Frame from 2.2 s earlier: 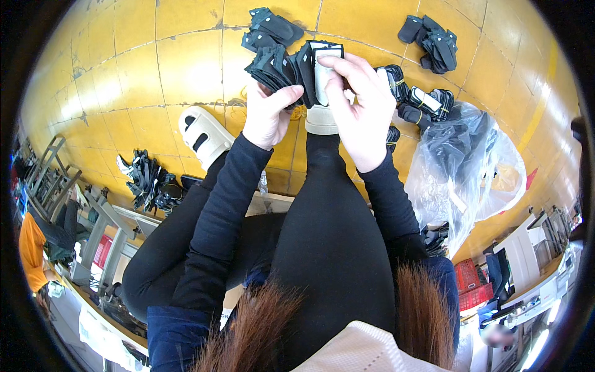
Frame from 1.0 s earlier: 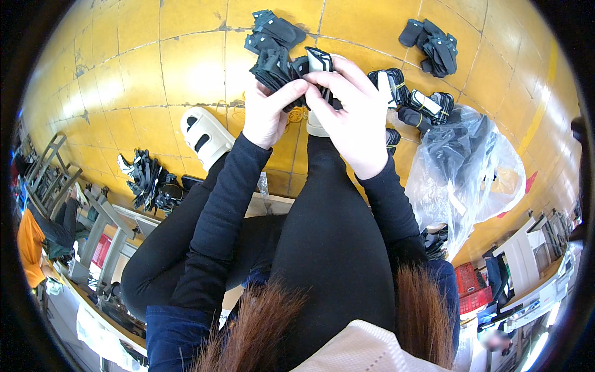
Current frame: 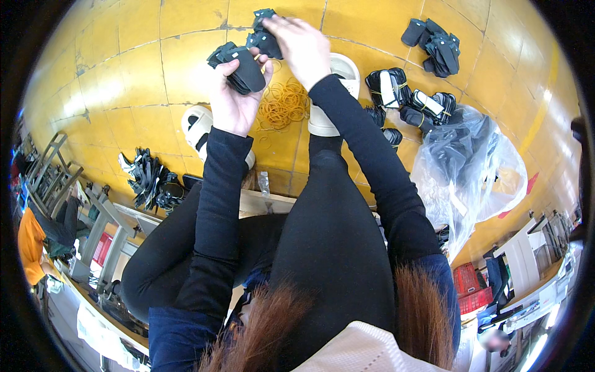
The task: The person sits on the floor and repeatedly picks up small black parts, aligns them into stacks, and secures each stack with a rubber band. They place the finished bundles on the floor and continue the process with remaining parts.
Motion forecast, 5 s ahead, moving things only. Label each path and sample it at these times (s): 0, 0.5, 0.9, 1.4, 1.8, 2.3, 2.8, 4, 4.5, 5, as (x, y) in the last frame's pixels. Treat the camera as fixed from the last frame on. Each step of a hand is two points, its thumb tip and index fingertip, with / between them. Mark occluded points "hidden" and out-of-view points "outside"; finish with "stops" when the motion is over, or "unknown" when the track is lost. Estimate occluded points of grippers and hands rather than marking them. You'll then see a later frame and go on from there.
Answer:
stack of black fabric parts: (240, 68) (270, 67) (280, 69) (291, 73) (291, 72) (294, 74) (298, 72) (304, 78) stops
black and white fabric part: hidden hidden (334, 58) (432, 50) (438, 55) hidden hidden hidden hidden hidden
small bunch of black and white parts: hidden hidden hidden hidden hidden hidden (331, 69) (337, 73) (339, 70) (345, 71)
left hand: (233, 61)/(243, 50) (269, 69)/(268, 44) (287, 67)/(288, 45) (289, 76)/(294, 50) (296, 81)/(291, 61) (300, 87)/(292, 60) (304, 87)/(299, 57) (317, 97)/(305, 56) stops
right hand: (278, 39)/(269, 26) (283, 93)/(287, 61) (349, 70)/(347, 42) (417, 59)/(422, 45) (311, 91)/(309, 69) (318, 87)/(320, 76) (320, 93)/(324, 64) (327, 90)/(328, 72) (321, 89)/(324, 61) (337, 81)/(338, 61)

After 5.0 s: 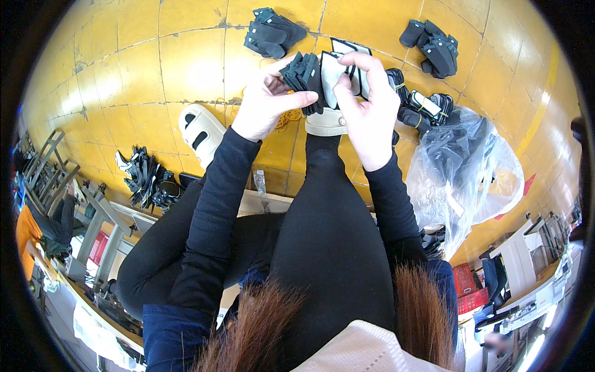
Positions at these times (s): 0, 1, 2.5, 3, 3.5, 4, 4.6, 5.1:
stack of black fabric parts: (305, 78) (305, 79) (254, 51) (289, 61) (299, 69) (298, 68) (300, 70) (306, 69)
small bunch of black and white parts: (346, 71) (348, 69) (280, 16) stops
black and white fabric part: hidden hidden hidden hidden (320, 65) (323, 63) (437, 61) (438, 61)
left hand: (314, 98)/(305, 56) (317, 107)/(308, 60) (254, 53)/(254, 31) (294, 71)/(296, 42) (296, 72)/(301, 57) (294, 73)/(299, 58) (295, 66)/(305, 52) (304, 72)/(309, 53)
right hand: (338, 81)/(339, 60) (322, 94)/(326, 68) (287, 39)/(296, 17) (308, 81)/(307, 59) (326, 71)/(325, 58) (323, 73)/(325, 59) (426, 63)/(435, 58) (322, 85)/(324, 65)

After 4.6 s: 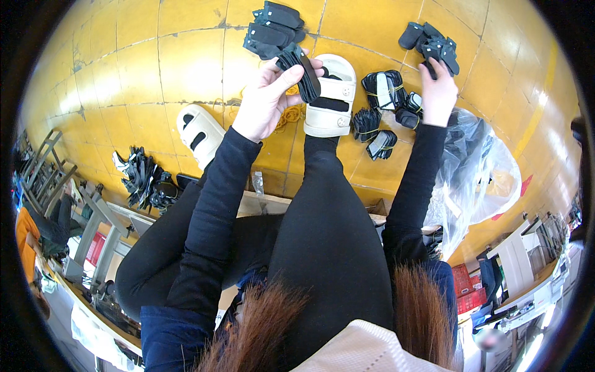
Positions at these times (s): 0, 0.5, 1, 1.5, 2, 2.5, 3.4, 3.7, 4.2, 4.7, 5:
stack of black fabric parts: (300, 71) (306, 70) (308, 75) (300, 76) (300, 80) (250, 58) (279, 71) (276, 72) (284, 71) (292, 70) (304, 67)
black and white fabric part: hidden hidden hidden hidden (330, 76) (271, 38) hidden hidden hidden hidden hidden
black and white fabric part: hidden hidden hidden hidden hidden hidden (305, 59) (304, 69) (323, 64) (439, 57) (435, 57)
left hand: (295, 67)/(305, 53) (304, 73)/(309, 54) (309, 78)/(312, 62) (303, 76)/(305, 67) (301, 75)/(305, 61) (245, 52)/(252, 43) (286, 69)/(286, 53) (291, 68)/(289, 52) (287, 63)/(295, 51) (276, 63)/(297, 51) (294, 64)/(305, 53)
right hand: (425, 65)/(433, 60) (321, 86)/(324, 66) (324, 88)/(325, 69) (319, 92)/(320, 75) (343, 76)/(340, 59) (276, 35)/(277, 30) (307, 77)/(307, 60) (310, 76)/(317, 46) (325, 65)/(328, 46) (432, 59)/(441, 50) (316, 79)/(323, 50)

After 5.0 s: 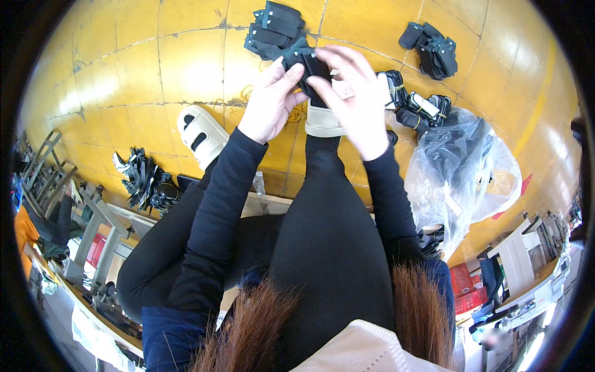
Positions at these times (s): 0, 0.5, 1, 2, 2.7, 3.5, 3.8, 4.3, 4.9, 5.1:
stack of black fabric parts: (307, 67) (316, 63) (260, 48) (300, 65) (304, 70) (307, 75) (310, 74) (302, 72) stops
small bunch of black and white parts: hidden hidden hidden hidden (327, 70) (330, 59) (331, 52) (328, 58) (334, 64) (362, 55)
left hand: (297, 64)/(307, 53) (307, 65)/(316, 57) (246, 43)/(259, 36) (304, 68)/(305, 55) (308, 67)/(305, 55) (315, 74)/(313, 65) (308, 68)/(310, 58) (313, 74)/(312, 60) (304, 68)/(304, 58) (301, 67)/(302, 55)
right hand: (319, 79)/(326, 50) (322, 80)/(331, 49) (286, 20)/(281, 5) (317, 77)/(318, 48) (333, 74)/(327, 47) (325, 89)/(325, 61) (329, 77)/(329, 51) (324, 78)/(325, 71) (349, 62)/(342, 59) (383, 56)/(370, 51)

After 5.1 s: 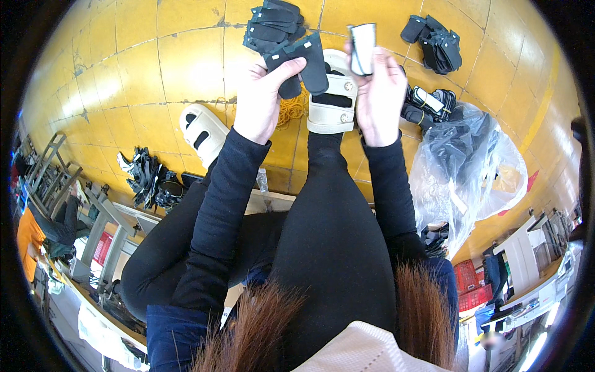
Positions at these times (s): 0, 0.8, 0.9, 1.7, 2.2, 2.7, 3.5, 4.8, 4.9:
stack of black fabric parts: (297, 65) (303, 70) (303, 70) (264, 20) stops
bundle of black and white parts: (390, 86) (390, 86) (390, 86) (390, 86) (390, 86) (390, 116) (412, 206) outside outside
small bunch of black and white parts: (362, 49) (443, 53) (443, 53) hidden hidden hidden hidden hidden hidden
left hand: (299, 64)/(299, 51) (293, 64)/(298, 58) (287, 57)/(299, 53) (258, 33)/(241, 31) (237, 49)/(225, 36) (191, 175)/(197, 132) (208, 318)/(238, 337) (245, 351)/(142, 366) (226, 323)/(132, 361)
right hand: (383, 50)/(370, 45) (330, 69)/(324, 64) (304, 75)/(300, 73) (257, 36)/(263, 4) (312, 49)/(331, 18) (376, 87)/(397, 80) (433, 140)/(426, 125) (257, 330)/(249, 348) (261, 338)/(265, 334)

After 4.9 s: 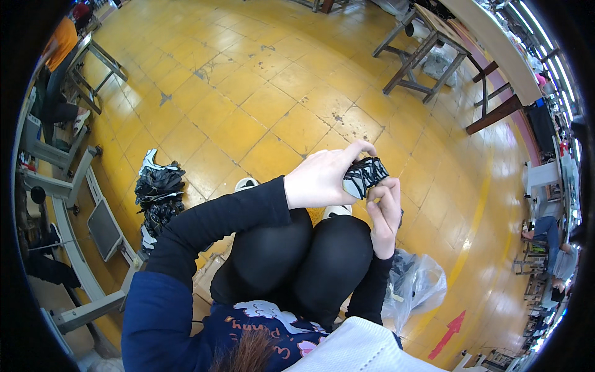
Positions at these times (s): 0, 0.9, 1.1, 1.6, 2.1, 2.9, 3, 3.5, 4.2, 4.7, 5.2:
bundle of black and white parts: (364, 177) (344, 204) (347, 193) (341, 184) (349, 190) (288, 177) (287, 172) (291, 177) (302, 159) (310, 161) (308, 160)
yellow rubber band: hidden (370, 195) (383, 195) (361, 190) (388, 169) (317, 186) (308, 202) hidden hidden hidden hidden
left hand: (355, 197)/(371, 156) (332, 209)/(356, 181) (346, 204)/(358, 186) (350, 167)/(358, 181) (359, 215)/(363, 179) (294, 186)/(296, 180) (290, 179)/(298, 174) (287, 179)/(301, 183) (309, 179)/(315, 167) (319, 172)/(320, 170) (319, 176)/(318, 170)
right hand: (367, 205)/(369, 203) (414, 200)/(412, 190) (426, 207)/(423, 200) (403, 210)/(400, 218) (443, 153)/(434, 147) (324, 186)/(324, 185) (313, 204)/(313, 202) (298, 182)/(296, 168) (315, 171)/(316, 159) (328, 168)/(331, 163) (327, 170)/(328, 167)

